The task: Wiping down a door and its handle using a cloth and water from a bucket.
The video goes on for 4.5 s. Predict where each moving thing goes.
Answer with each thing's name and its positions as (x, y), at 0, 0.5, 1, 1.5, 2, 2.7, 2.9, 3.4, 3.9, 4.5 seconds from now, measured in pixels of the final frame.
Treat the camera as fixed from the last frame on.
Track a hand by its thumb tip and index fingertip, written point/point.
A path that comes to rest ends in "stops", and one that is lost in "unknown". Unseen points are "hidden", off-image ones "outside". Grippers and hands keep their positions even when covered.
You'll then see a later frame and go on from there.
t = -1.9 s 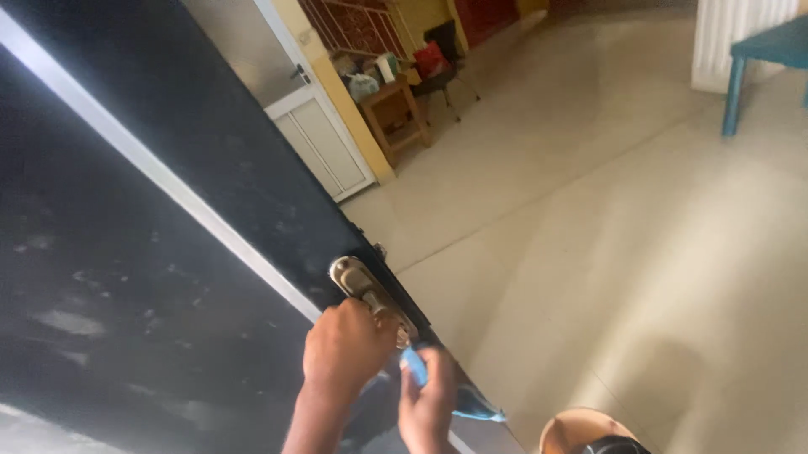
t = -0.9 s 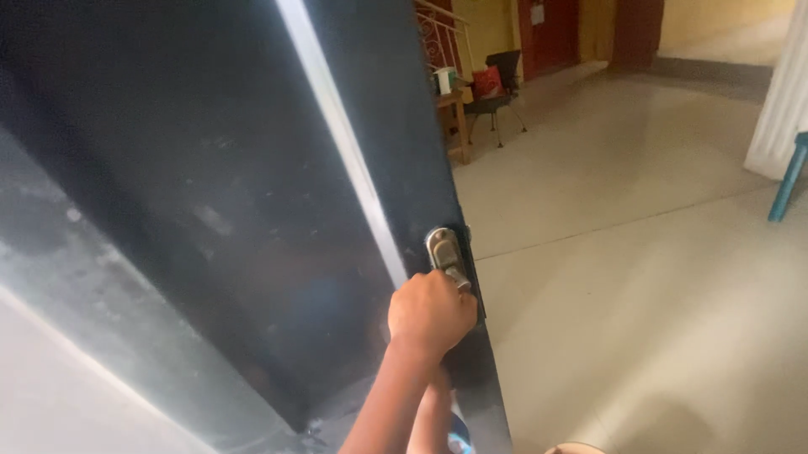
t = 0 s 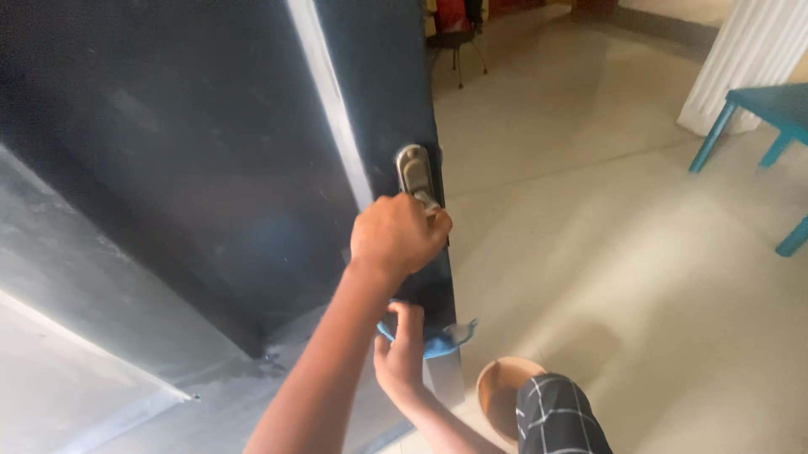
blue cleaning cloth: (429, 338) (433, 316) (431, 344) (419, 315) (411, 306) (412, 311) (413, 312) (426, 310) (336, 318) (330, 312)
left hand: (439, 214)/(413, 233) (451, 203)/(418, 235) (444, 201)/(417, 234) (446, 198)/(418, 230) (446, 191)/(422, 221) (448, 187)/(420, 219) (451, 187)/(426, 222) (418, 210)/(401, 217) (335, 308)/(342, 300) (353, 326)/(361, 284)
right hand: (388, 331)/(397, 305) (397, 318)/(401, 307) (441, 325)/(450, 307) (418, 316)/(417, 305) (390, 292)/(395, 283) (389, 306)/(388, 290) (417, 317)/(411, 309) (428, 311)/(423, 299) (379, 296)/(366, 289) (353, 225)/(378, 222)

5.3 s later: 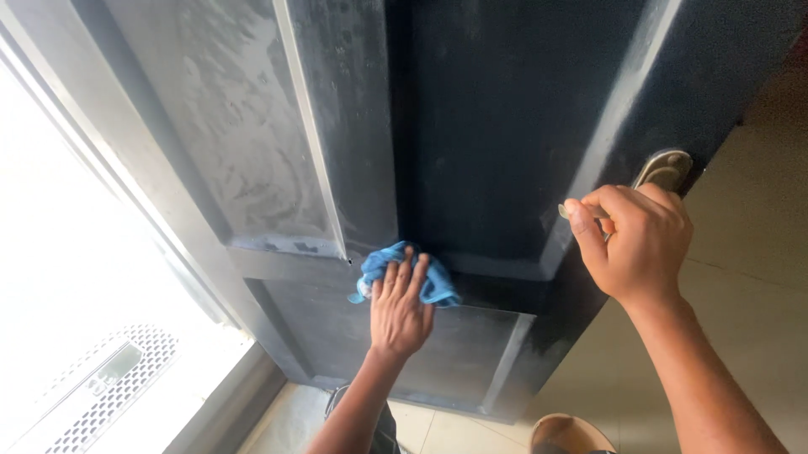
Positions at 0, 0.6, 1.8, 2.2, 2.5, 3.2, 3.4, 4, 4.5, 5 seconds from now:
blue cleaning cloth: (401, 275) (345, 203) (322, 247) (284, 78) (389, 252) (412, 99) (418, 233) (520, 278) (349, 278) (495, 317)
left hand: (427, 295)/(425, 250) (389, 196)/(346, 165) (355, 241)/(324, 209) (335, 96)/(299, 17) (412, 262)/(424, 227) (450, 144)/(464, 78) (450, 257)/(458, 209) (546, 300)/(573, 269) (373, 285)/(386, 265) (526, 323)/(536, 307)
right hand: (565, 199)/(584, 214) (568, 197)/(583, 214) (583, 204)/(586, 211) (571, 191)/(586, 207) (569, 192)/(585, 215) (586, 189)/(598, 212) (586, 188)/(601, 213) (592, 191)/(606, 213) (580, 189)/(594, 213) (574, 192)/(590, 215)

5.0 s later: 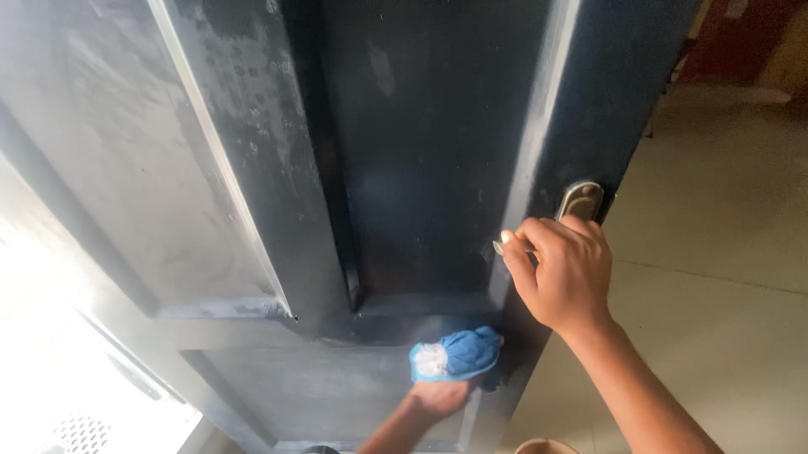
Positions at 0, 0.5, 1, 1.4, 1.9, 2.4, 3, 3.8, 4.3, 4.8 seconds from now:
blue cleaning cloth: (454, 356) (293, 343) (423, 336) (282, 336) (422, 335) (356, 350) (236, 179) (470, 203) (476, 243) (436, 317)
left hand: (485, 357)/(493, 339) (335, 328)/(307, 302) (455, 342)/(430, 306) (297, 336)/(261, 311) (448, 327)/(387, 338) (371, 324)/(337, 324) (273, 179)/(263, 153) (498, 183)/(509, 137) (509, 228)/(508, 185) (412, 263)/(458, 267)
right hand: (502, 230)/(522, 250) (500, 229)/(515, 247) (506, 229)/(523, 250) (500, 230)/(520, 251) (505, 231)/(525, 250) (509, 234)/(529, 257) (514, 224)/(531, 246) (514, 220)/(527, 236) (517, 222)/(532, 239) (508, 226)/(520, 245)

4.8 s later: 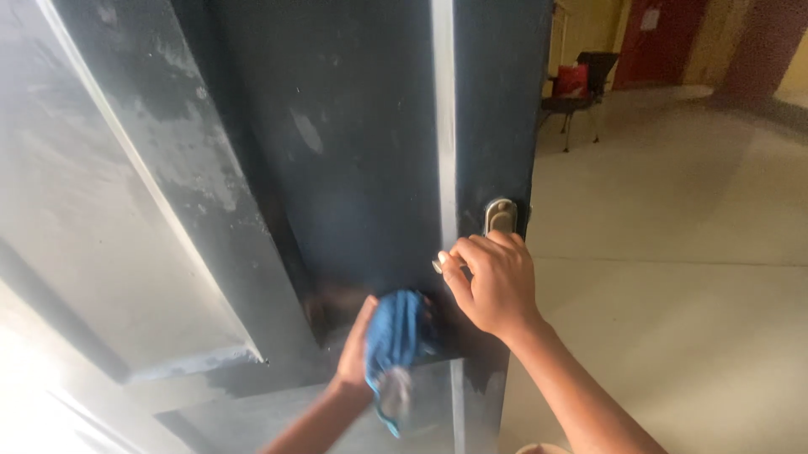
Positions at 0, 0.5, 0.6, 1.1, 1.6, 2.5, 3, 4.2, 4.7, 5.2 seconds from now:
blue cleaning cloth: (398, 347) (303, 244) (321, 291) (405, 368) (374, 375) (427, 392) (278, 393) (388, 408) (416, 428) (418, 428)
left hand: (370, 299)/(413, 297) (353, 248)/(319, 191) (355, 281)/(325, 233) (424, 348)/(411, 324) (347, 352)/(377, 331) (443, 382)/(446, 367) (314, 396)/(287, 355) (363, 404)/(364, 389) (402, 426)/(408, 417) (412, 422)/(424, 411)
right hand: (442, 256)/(456, 270) (444, 259)/(459, 275) (443, 260)/(460, 276) (442, 259)/(457, 275) (441, 260)/(457, 273) (444, 260)/(460, 275) (439, 266)/(457, 280) (398, 311)/(400, 295) unknown

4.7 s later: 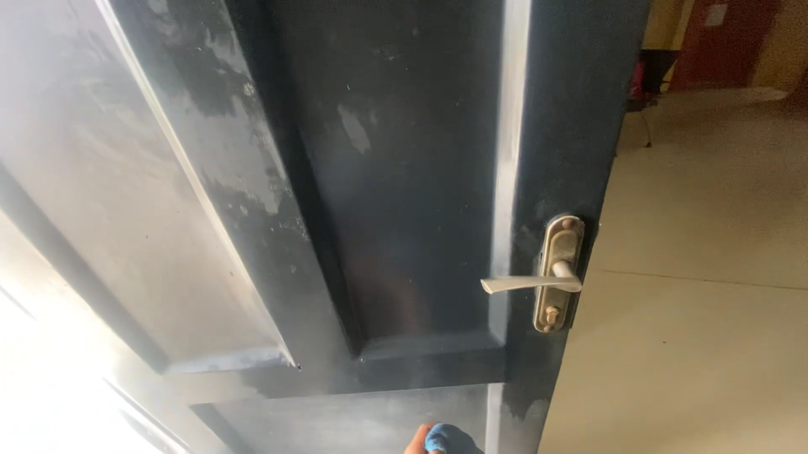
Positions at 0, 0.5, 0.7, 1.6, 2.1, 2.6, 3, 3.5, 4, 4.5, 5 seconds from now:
blue cleaning cloth: (448, 440) (455, 441) (472, 425) hidden hidden hidden (620, 338) (581, 205) (579, 262) (606, 175) (565, 231)
left hand: (434, 436)/(440, 428) (448, 433)/(462, 423) (461, 424)/(466, 397) (574, 303)/(566, 287) (560, 318)/(562, 299) (582, 298)/(571, 289) (588, 306)/(558, 299) (573, 316)/(555, 291) (571, 323)/(561, 297) (591, 305)/(565, 275) (590, 300)/(564, 282)

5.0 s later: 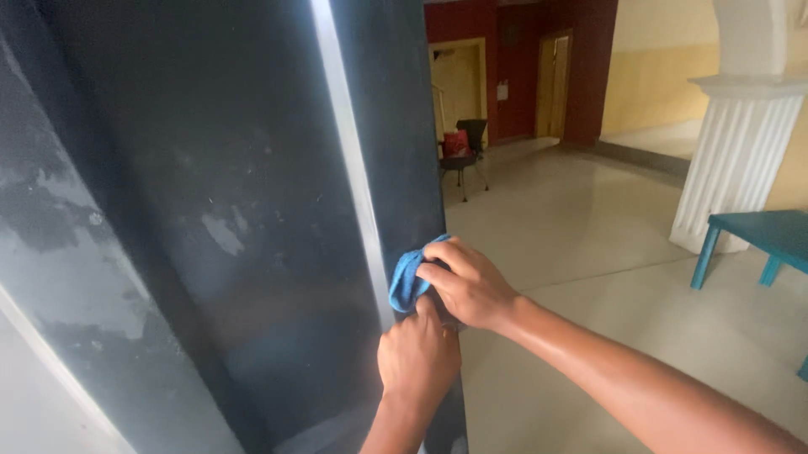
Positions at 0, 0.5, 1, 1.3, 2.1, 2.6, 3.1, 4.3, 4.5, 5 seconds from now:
blue cleaning cloth: (412, 277) (363, 92) (367, 250) (324, 65) (141, 130) (163, 288) (111, 122) (390, 80) (406, 197) (377, 99)
left hand: (449, 327)/(427, 318) (446, 326)/(426, 318) (447, 329)/(424, 322) (439, 335)/(422, 324) (437, 353)/(419, 323) (438, 356)/(428, 326) (437, 345)/(418, 319) (441, 340)/(424, 328) (442, 335)/(424, 327) (440, 332)/(423, 328)
right hand: (433, 268)/(422, 263) outside (342, 270)/(351, 254) (261, 22)/(265, 10) (165, 186)/(95, 114) (175, 355)/(130, 279) (142, 173)/(75, 126) (343, 100)/(401, 21) (376, 196)/(429, 135) (388, 30)/(400, 53)

